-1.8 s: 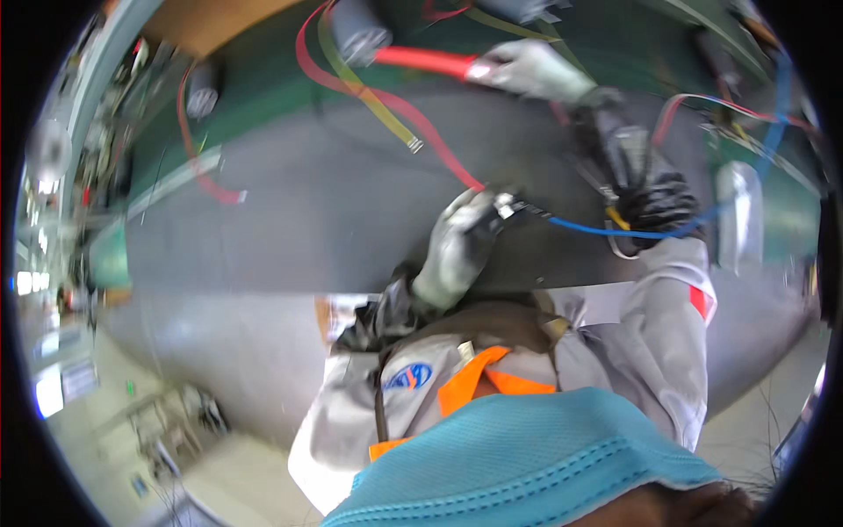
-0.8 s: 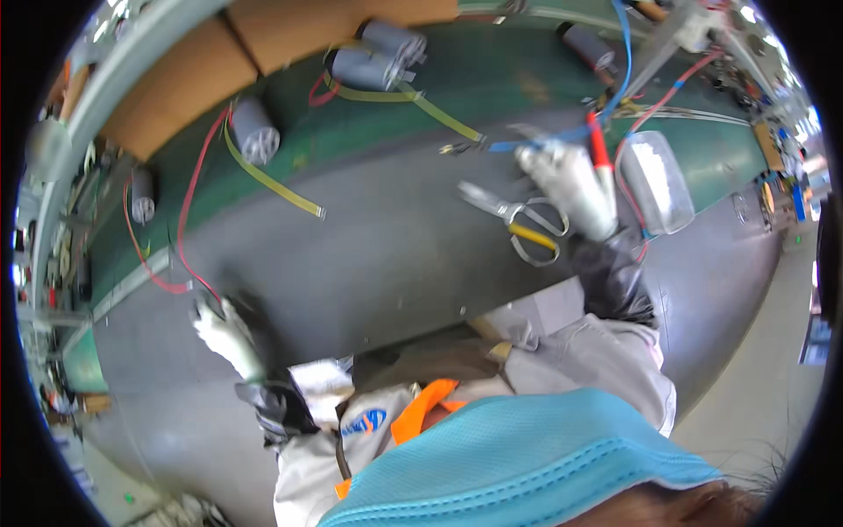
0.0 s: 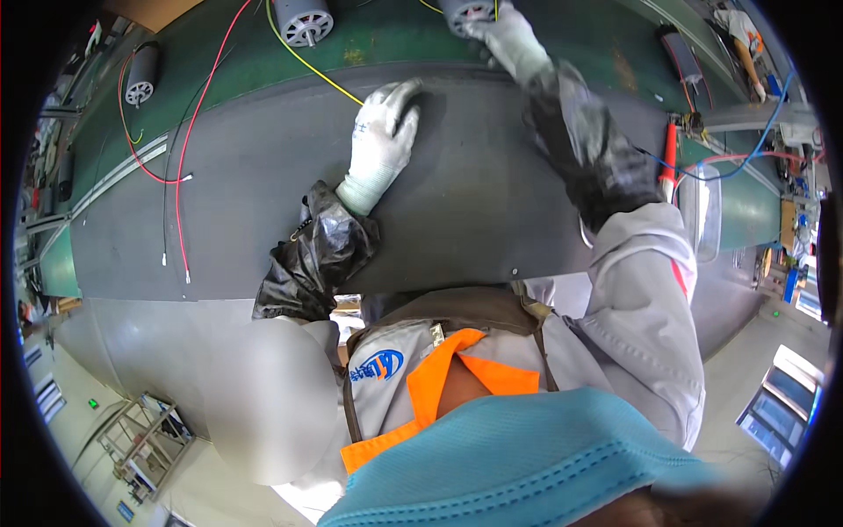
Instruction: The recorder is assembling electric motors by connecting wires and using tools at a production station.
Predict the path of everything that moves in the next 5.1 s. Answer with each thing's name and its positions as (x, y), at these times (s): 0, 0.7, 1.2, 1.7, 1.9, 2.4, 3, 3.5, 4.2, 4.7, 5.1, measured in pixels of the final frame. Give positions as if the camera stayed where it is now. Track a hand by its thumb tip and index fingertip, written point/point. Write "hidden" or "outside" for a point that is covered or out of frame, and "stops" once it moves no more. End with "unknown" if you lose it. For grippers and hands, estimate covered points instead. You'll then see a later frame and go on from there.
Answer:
grey motor with wires: (468, 13) (465, 141) (470, 110) (490, 186) (516, 226) (485, 214) (429, 202) (411, 201) (435, 235) (455, 244) (488, 241)
white cable tie: hidden hidden hidden hidden hidden hidden hidden hidden hidden (683, 192) (456, 216)
left hand: (414, 110)/(414, 83) (468, 130)/(450, 69) (468, 153)/(432, 83) (457, 189)/(428, 126) (491, 173)/(518, 137) (448, 194)/(469, 137) (374, 209)/(364, 202) (408, 148)/(372, 180) (408, 175)/(388, 192) (432, 187)/(396, 218) (423, 187)/(406, 217)
right hand: (470, 33)/(482, 16) (558, 138)/(561, 124) outside (569, 82)/(552, 18) (521, 144)/(505, 100) (537, 119)/(531, 86) (479, 215)/(477, 172) (298, 380)/(292, 370) (694, 168)/(694, 164) (703, 180)/(698, 168) (493, 229)/(483, 211)

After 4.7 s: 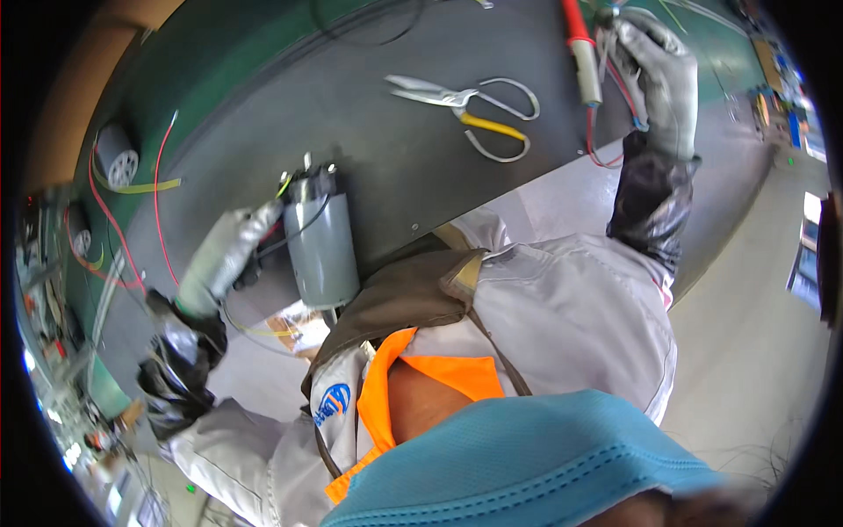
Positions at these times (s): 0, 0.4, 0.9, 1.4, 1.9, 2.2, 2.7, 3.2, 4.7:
grey motor with wires: (320, 240) (327, 233) (324, 231) (347, 231) (349, 230) (350, 231) (347, 229) (343, 222) (354, 226)
white cable tie: (605, 55) (314, 209) (312, 226) (353, 179) (365, 180) (366, 168) (363, 163) (340, 189) (357, 154)
left hand: (276, 199)/(274, 234) (264, 206)/(275, 233) (273, 198)/(291, 189) (309, 177)/(308, 166) (314, 176)/(313, 168) (316, 175)/(317, 168) (313, 176)/(318, 165) (285, 193)/(298, 181) (327, 173)/(326, 157)
right hand: (626, 30)/(614, 17) (338, 213)/(320, 200) (337, 238)/(296, 247) (336, 170)/(313, 133) (349, 165)/(331, 156) (346, 152)/(339, 113) (354, 160)/(340, 118) (389, 204)/(368, 188) (339, 157)/(324, 133)

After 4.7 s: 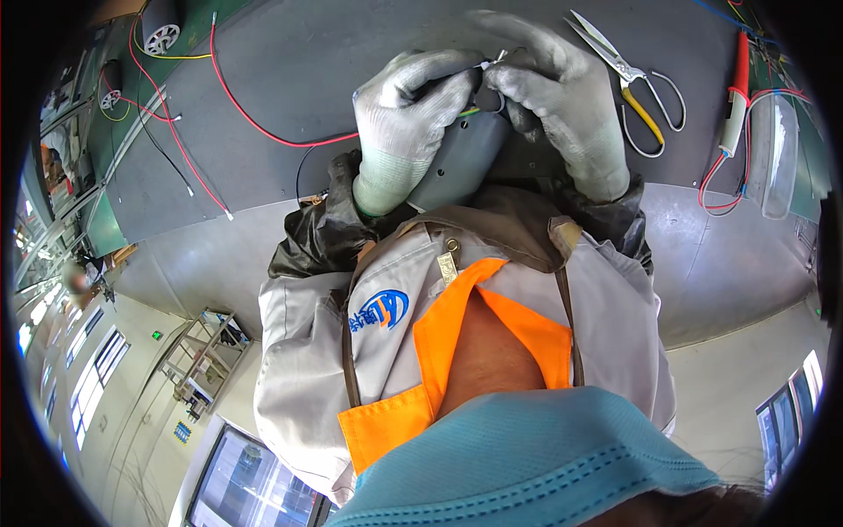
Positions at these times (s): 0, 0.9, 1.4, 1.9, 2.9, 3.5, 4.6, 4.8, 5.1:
blue test lead with clip: (724, 17) (724, 17) (724, 17) (724, 17) (724, 17) (724, 17) (617, 204) stops
scissors with a yellow handle: (627, 75) (627, 75) (627, 75) (636, 93) (638, 96) (672, 90) stops
grey motor with wires: (464, 148) (481, 141) (474, 154) (466, 142) (442, 155) outside hidden hidden hidden
white cable tie: (490, 72) (508, 43) (520, 77) (572, 45) (529, 60) hidden hidden hidden hidden
left hand: (464, 77)/(469, 59) (489, 87)/(486, 69) (479, 120)/(499, 96) (522, 73)/(528, 43) (260, 208)/(328, 165) outside (418, 55)/(452, 46) (430, 40)/(472, 34) (446, 49)/(490, 40)
right hand: (497, 67)/(481, 33) (537, 14)/(536, 16) (544, 25)/(514, 23) (644, 154)/(658, 113) (635, 116)/(649, 70) outside (516, 117)/(503, 48) (507, 105)/(506, 31) (514, 95)/(514, 26)

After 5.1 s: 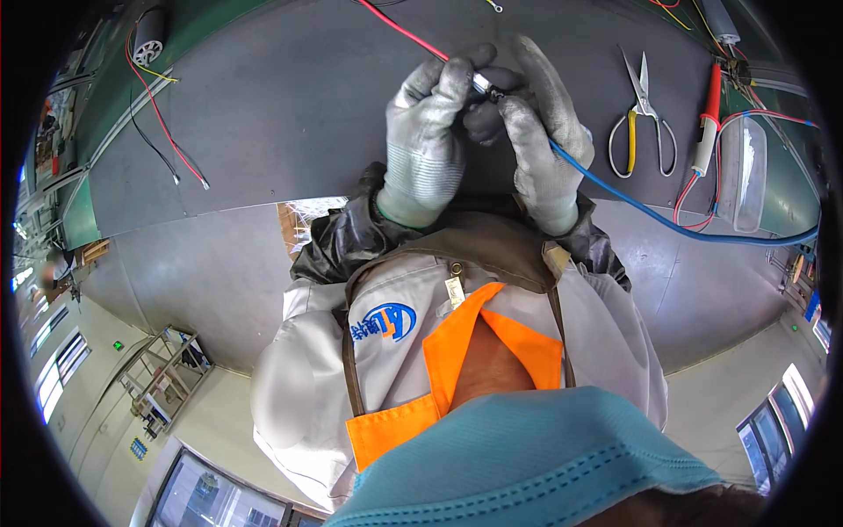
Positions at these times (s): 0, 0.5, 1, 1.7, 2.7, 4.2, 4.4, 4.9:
red and white test probe: (709, 119) (714, 107) outside outside (685, 86) stops
blue test lead with clip: (603, 184) (575, 83) (592, 130) (614, 129) (636, 61) (719, 101) stops
grey motor with wires: hidden outside outside outside outside outside outside (414, 118)
left hand: (456, 57)/(492, 58) (398, 69)/(429, 48) (406, 101)/(446, 79) (422, 79)/(463, 57) (268, 94)/(276, 86) outside (356, 141)/(342, 122) (394, 121)/(353, 69)
right hand: (508, 107)/(514, 46) (688, 123)/(707, 114) outside outside (562, 74)/(534, 30) outside outside (474, 135)/(460, 89)

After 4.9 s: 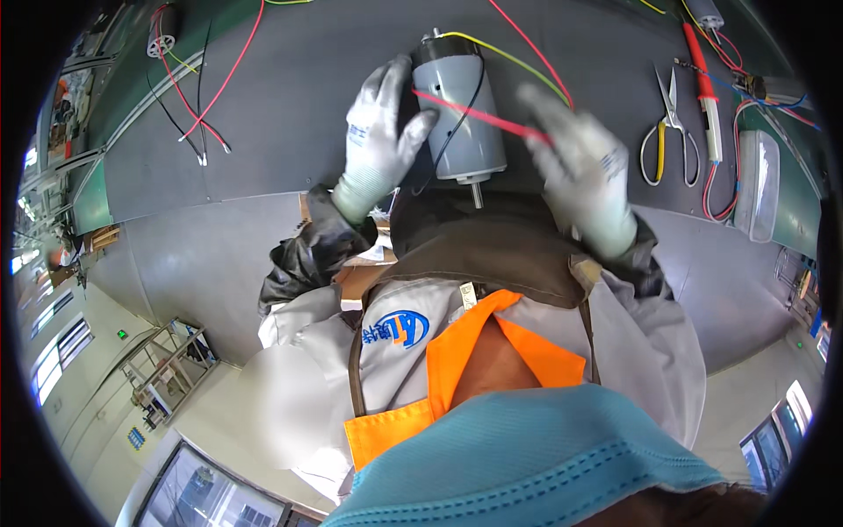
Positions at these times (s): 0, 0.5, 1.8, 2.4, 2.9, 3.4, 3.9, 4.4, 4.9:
grey motor with wires: (458, 112) (473, 117) (502, 163) (512, 166) (483, 176) (514, 173) (517, 179) (528, 188) (541, 181)
white cable tie: hidden hidden hidden (796, 155) (461, 131) (528, 103) (537, 103) (558, 116) (555, 97)
left hand: (437, 114)/(397, 58) (424, 65)/(422, 80) (462, 109)/(434, 105) (462, 107)/(438, 115) (443, 105)/(450, 113) (502, 107)/(498, 98) (511, 105)/(508, 96) (546, 115)/(544, 103) (533, 125)/(530, 102)
right hand: (519, 131)/(512, 82) (346, 234)/(337, 221) (754, 161)/(757, 161) (778, 206)/(780, 180) (500, 152)/(491, 132) (549, 91)/(535, 66) (554, 103)/(533, 67) (560, 110)/(540, 92) (579, 81)/(576, 81)

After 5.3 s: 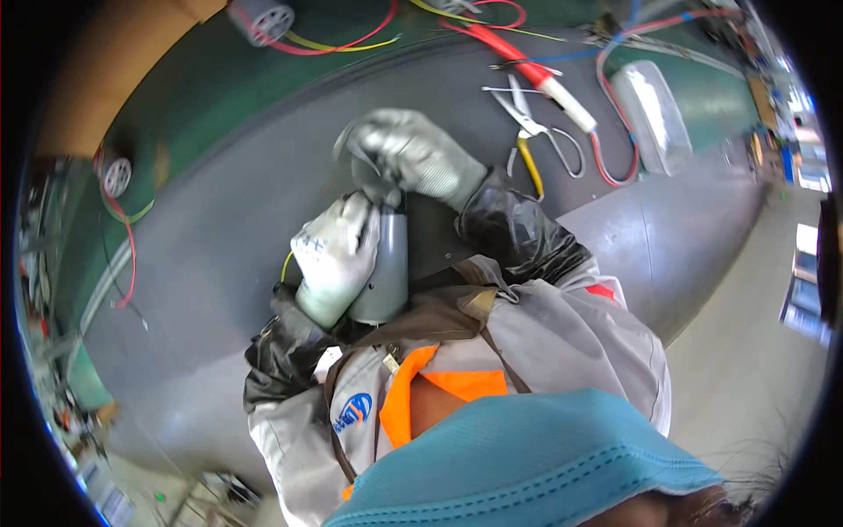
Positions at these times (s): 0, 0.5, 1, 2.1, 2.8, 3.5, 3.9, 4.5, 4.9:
blue test lead with clip: (573, 57) (573, 57) (573, 57) (573, 57) (573, 57) (491, 190) (542, 169) (531, 183) (473, 137)
scissors with a yellow handle: (529, 128) (529, 128) (531, 183) (510, 120) stops
grey motor with wires: (382, 261) (385, 249) (393, 252) (376, 253) (195, 72) (195, 72) hidden hidden hidden
white cable tie: (369, 165) (377, 171) (395, 151) (404, 182) hidden hidden hidden hidden hidden
left hand: (373, 212)/(367, 203) (373, 224)/(373, 202) (396, 143)/(404, 136) (378, 290)/(339, 232) (224, 215)/(230, 191) (324, 245)/(344, 236) (357, 129)/(375, 125) (375, 144)/(396, 134) (327, 179)/(345, 161)
right hand: (367, 140)/(358, 155) (345, 121)/(343, 130) (550, 222)/(550, 181) (417, 225)/(432, 224) (578, 95)/(574, 83) (413, 207)/(394, 197) (440, 154)/(416, 103) (423, 158)/(412, 103) (564, 100)/(564, 68)

